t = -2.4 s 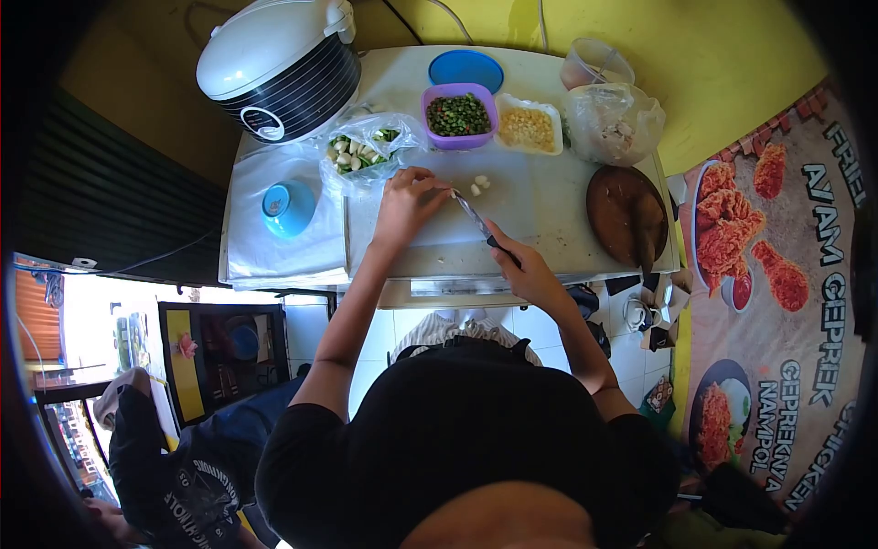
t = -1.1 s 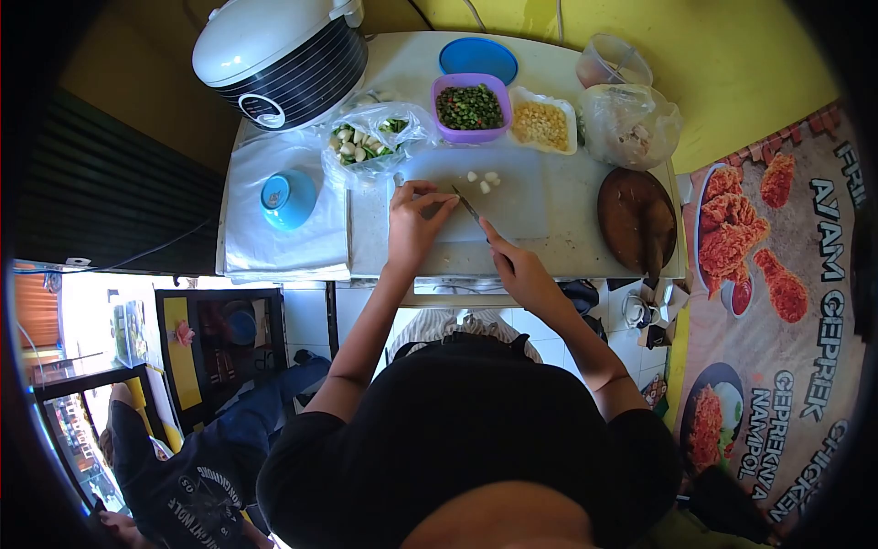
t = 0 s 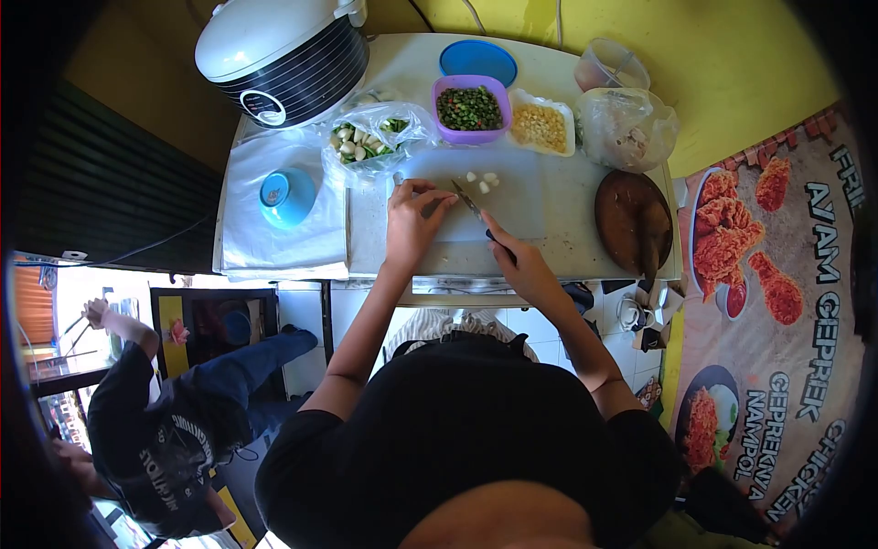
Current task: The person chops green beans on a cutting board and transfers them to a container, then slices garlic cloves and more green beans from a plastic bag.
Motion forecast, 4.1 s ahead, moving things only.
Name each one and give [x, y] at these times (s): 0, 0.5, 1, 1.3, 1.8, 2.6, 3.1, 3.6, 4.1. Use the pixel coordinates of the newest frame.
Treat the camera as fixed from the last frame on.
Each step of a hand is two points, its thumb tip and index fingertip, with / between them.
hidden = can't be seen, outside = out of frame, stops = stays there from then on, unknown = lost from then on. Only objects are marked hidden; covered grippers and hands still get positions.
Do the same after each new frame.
black-handled kitchen knife: [481, 218] [487, 222] [487, 219] [483, 223] [482, 217] [476, 223] [493, 225] [488, 224] [493, 235]
right hand: [491, 248]/[484, 210] [500, 252]/[489, 215] [493, 246]/[486, 209] [489, 251]/[487, 213] [491, 246]/[487, 208] [486, 259]/[476, 218] [501, 253]/[496, 215] [495, 252]/[490, 215] [503, 264]/[496, 226]

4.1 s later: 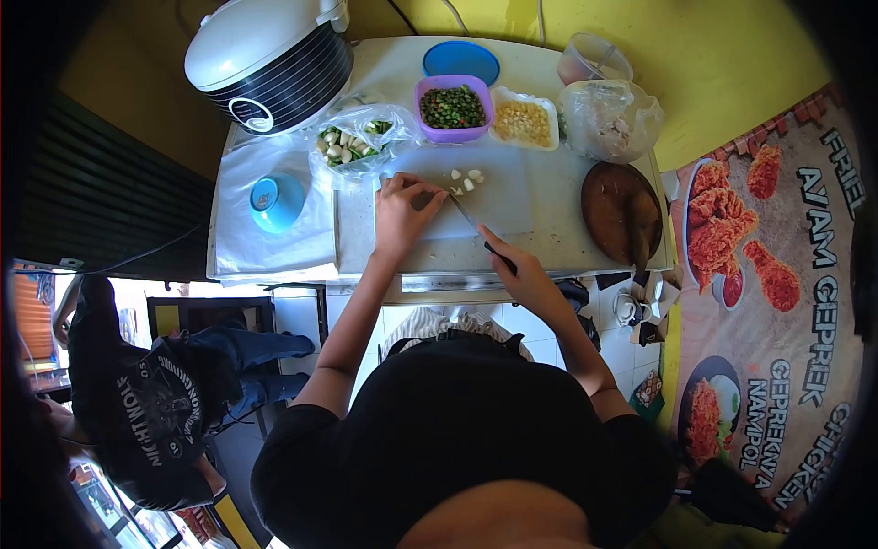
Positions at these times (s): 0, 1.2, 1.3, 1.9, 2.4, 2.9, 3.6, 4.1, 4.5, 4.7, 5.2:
black-handled kitchen knife: [479, 231] [484, 216] [479, 217] [461, 212] [450, 202] [456, 213] stops
peeled garlic clove: [450, 192] [429, 198] [433, 196] stops
right hand: [491, 260]/[482, 222] [496, 242]/[485, 208] [493, 245]/[480, 211] [474, 241]/[463, 209] [473, 237]/[457, 203] [468, 247]/[460, 210] stops

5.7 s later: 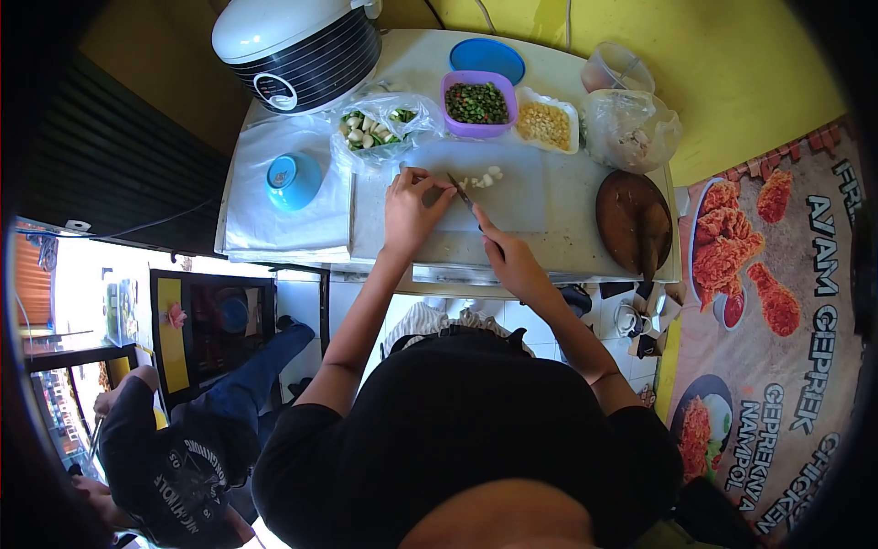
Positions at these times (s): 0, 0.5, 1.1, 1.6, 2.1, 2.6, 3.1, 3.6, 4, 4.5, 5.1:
black-handled kitchen knife: [473, 210] [510, 203] [531, 194] [526, 185] [524, 196] [522, 207] [489, 217] [493, 216] [492, 215] [483, 208] [487, 217]
peeled garlic clove: [456, 188] [468, 182] [474, 183] hidden hidden hidden hidden hidden hidden hidden hidden
peeled garlic clove: hidden hidden hidden hidden [489, 168] [489, 168] [461, 203] [460, 199] [463, 196] stops
left hand: [452, 193]/[445, 187] [459, 182]/[456, 178] [486, 190]/[480, 174] [492, 171]/[488, 162] [485, 164]/[479, 160] [480, 174]/[479, 161] [454, 209]/[452, 201] [456, 207]/[452, 197] [457, 200]/[455, 190] [454, 202]/[452, 193] [460, 203]/[452, 204]
right hand: [481, 242]/[476, 204] [512, 229]/[511, 194] [533, 217]/[532, 186] [529, 207]/[527, 175] [528, 219]/[526, 186] [524, 230]/[522, 196] [498, 234]/[489, 208] [500, 239]/[495, 206] [503, 238]/[495, 204] [496, 239]/[489, 205] [494, 243]/[492, 208]

